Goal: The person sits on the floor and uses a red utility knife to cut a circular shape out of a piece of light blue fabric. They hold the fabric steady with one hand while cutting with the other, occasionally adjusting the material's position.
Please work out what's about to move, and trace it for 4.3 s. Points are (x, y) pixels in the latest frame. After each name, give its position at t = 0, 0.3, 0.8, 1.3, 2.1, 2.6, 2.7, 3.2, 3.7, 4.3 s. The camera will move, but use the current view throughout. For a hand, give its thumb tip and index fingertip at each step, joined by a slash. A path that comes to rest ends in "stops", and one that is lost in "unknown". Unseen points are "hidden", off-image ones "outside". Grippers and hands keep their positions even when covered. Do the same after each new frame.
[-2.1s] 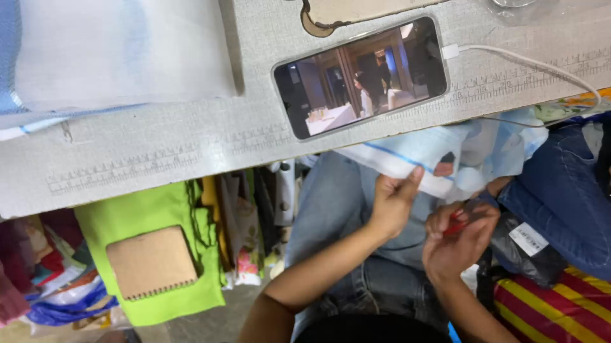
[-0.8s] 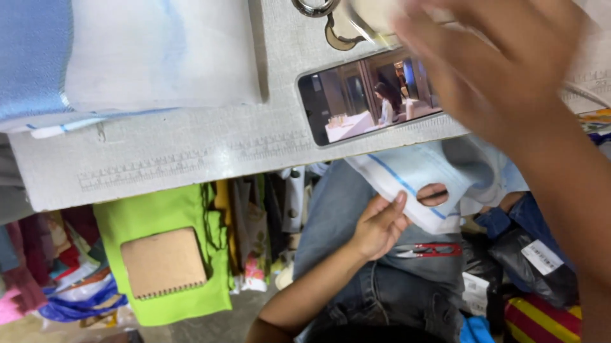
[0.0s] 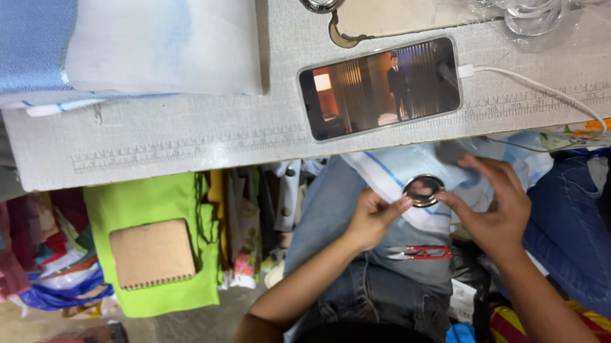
light blue and white curtain fabric: (449, 173) (458, 170) (464, 168) (461, 172) (439, 179) (444, 181) (439, 181) (439, 175) stops
red thread snips: (421, 252) (421, 252) (421, 252) (421, 252) (403, 254) (426, 236) (431, 232) (458, 210) (461, 212) (449, 208)
silver grommet ring: (423, 191) (428, 180) (423, 164) (421, 161) (387, 156) (366, 152) hidden hidden hidden hidden
left hand: (413, 200)/(422, 189) (413, 182)/(411, 176) (411, 161)/(399, 169) (410, 167)/(403, 167) (373, 177)/(408, 177) (397, 195)/(408, 176) (367, 174)/(404, 161) (428, 203)/(417, 194) (432, 198)/(421, 192) (431, 204)/(422, 197)
right hand: (440, 193)/(457, 172) (422, 197)/(443, 178) (416, 170)/(446, 152) (429, 158)/(440, 167) (408, 274)/(403, 253) (414, 279)/(415, 281) (435, 272)/(433, 274) (453, 211)/(452, 199) (454, 204)/(449, 195) (452, 203)/(445, 220)

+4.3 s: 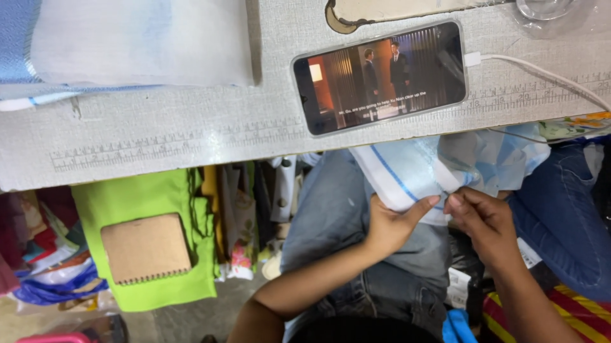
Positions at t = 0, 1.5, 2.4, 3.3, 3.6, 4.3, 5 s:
light blue and white curtain fabric: (441, 170) (439, 171) (441, 165) (444, 166) (442, 167) (452, 166) (455, 165)
red thread snips: (451, 202) (483, 206) (470, 208) (452, 205) (462, 206) (466, 209) (461, 207)
left hand: (433, 199)/(424, 192) (444, 213)/(415, 223) (441, 216)/(427, 215) (438, 207)/(425, 208) (437, 202)/(438, 195) (432, 192)/(432, 184) (421, 194)/(425, 188)
right hand: (454, 198)/(447, 215) (451, 212)/(464, 210) (453, 219)/(483, 213) (457, 215)/(475, 201) (452, 216)/(471, 193) (439, 211)/(466, 210) (447, 206)/(471, 203)

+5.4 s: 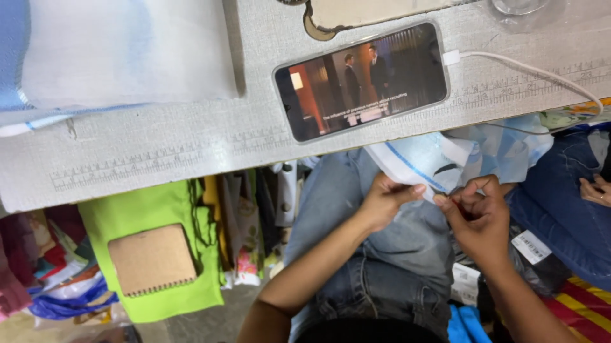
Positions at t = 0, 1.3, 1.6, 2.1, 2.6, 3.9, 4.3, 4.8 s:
light blue and white curtain fabric: (453, 158) (466, 154) (465, 153) (459, 157) (443, 175) (456, 153) (458, 152) (466, 154)
red thread snips: (453, 200) (445, 198) (443, 190) (406, 253) (419, 250) stops
silver grommet ring: hidden outside outside outside outside (416, 162) (424, 157) (436, 149)
left hand: (423, 189)/(423, 183) (429, 182)/(427, 170) (432, 181)/(431, 168) (429, 173)/(431, 162) (419, 171)/(430, 177) (425, 164)/(425, 150) (426, 162)/(425, 148) (433, 172)/(431, 155)
right hand: (440, 199)/(467, 197) (439, 185)/(459, 195) (448, 184)/(458, 194) (390, 259)/(402, 247) (334, 53)/(330, 40) (436, 153)/(440, 152) (439, 147)/(453, 145) (460, 142)/(464, 159)

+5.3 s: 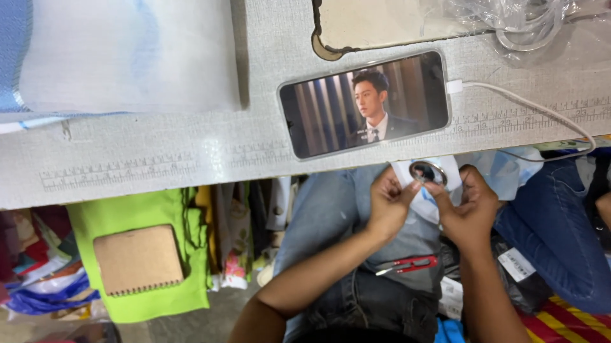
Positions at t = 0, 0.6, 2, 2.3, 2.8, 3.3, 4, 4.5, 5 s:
light blue and white curtain fabric: (460, 176) (460, 176) (466, 187) (462, 186) (455, 186) (455, 179) (469, 185) stops
red thread snips: (410, 264) (410, 264) (415, 234) (411, 227) (410, 221) (458, 215) (418, 243) (391, 264) (424, 213)
left hand: (421, 180)/(416, 172) (415, 185)/(410, 176) (407, 200)/(417, 188) (399, 200)/(412, 187) (379, 217)/(411, 187) (360, 220)/(393, 179) (423, 211)/(419, 173) (406, 184)/(410, 171) (386, 208)/(413, 180)
right hand: (430, 180)/(448, 189) (437, 168)/(445, 173) (411, 232)/(409, 235) (410, 214)/(394, 219) (404, 206)/(391, 214) (429, 204)/(441, 198) (410, 248)/(401, 227) (367, 266)/(372, 250) (409, 196)/(404, 192)

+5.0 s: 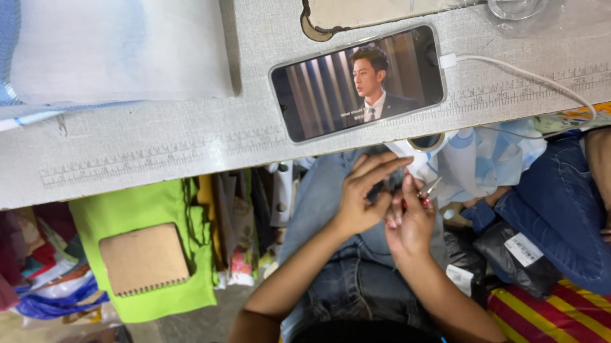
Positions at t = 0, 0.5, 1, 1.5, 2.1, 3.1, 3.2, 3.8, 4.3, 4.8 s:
light blue and white curtain fabric: (466, 160) (464, 161) (465, 162) (465, 163) (463, 161) (462, 171) (451, 164) (437, 174) (430, 173) (436, 163)
red thread snips: (425, 197) (421, 213) (420, 206) (420, 204) (420, 205) (466, 206) (470, 206) (461, 254) (449, 242) (470, 194)
silver grommet ring: (426, 141) (426, 141) (426, 141) (426, 141) (426, 141) (418, 150) (395, 149) hidden hidden hidden
left hand: (385, 190)/(410, 159) (391, 186)/(407, 163) (397, 175)/(410, 160) (396, 172)/(412, 166) (396, 176)/(410, 167) (395, 145)/(415, 140) (376, 147)/(387, 144) (332, 151)/(339, 140) (412, 189)/(397, 169) (430, 176)/(421, 175)
right hand: (408, 178)/(403, 175) (395, 200)/(394, 197) (408, 198)/(405, 186) (409, 191)/(411, 177) (408, 189)/(408, 181) (456, 218)/(458, 220) (465, 191)/(470, 195) (452, 238)/(458, 228) (425, 236)/(433, 216) (462, 189)/(461, 182)

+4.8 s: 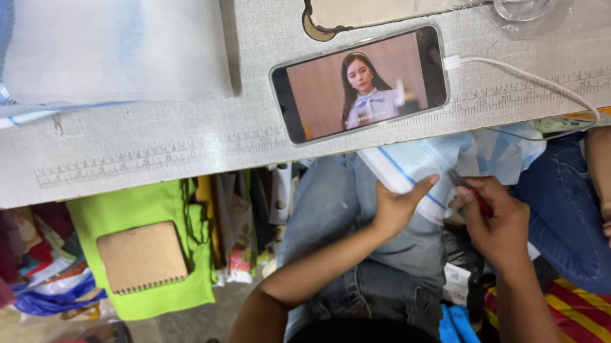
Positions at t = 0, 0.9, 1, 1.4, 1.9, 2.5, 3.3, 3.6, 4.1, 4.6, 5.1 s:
light blue and white curtain fabric: (439, 164) (439, 164) (439, 164) (439, 164) (441, 164) (430, 168) stops
red thread snips: (474, 196) (462, 190) (462, 190) (452, 187) (463, 185) (474, 188) hidden hidden (453, 186) (461, 190) (467, 197)
left hand: (433, 178)/(424, 176) (436, 181)/(425, 172) (436, 181)/(426, 172) (437, 182)/(426, 175) (440, 185)/(428, 178) (440, 194)/(428, 180) (445, 202)/(426, 190) (435, 197)/(415, 208) (434, 195)/(421, 203) (433, 197)/(431, 187) (432, 196)/(432, 186)
right hand: (465, 191)/(464, 184) (450, 180)/(463, 207) (447, 179)/(466, 207) (455, 183)/(452, 200) (450, 179)/(454, 201) (445, 189)/(471, 191) (455, 200)/(480, 195) (454, 205)/(475, 195) (457, 202)/(480, 184) (450, 198)/(469, 176) (447, 205)/(476, 190)

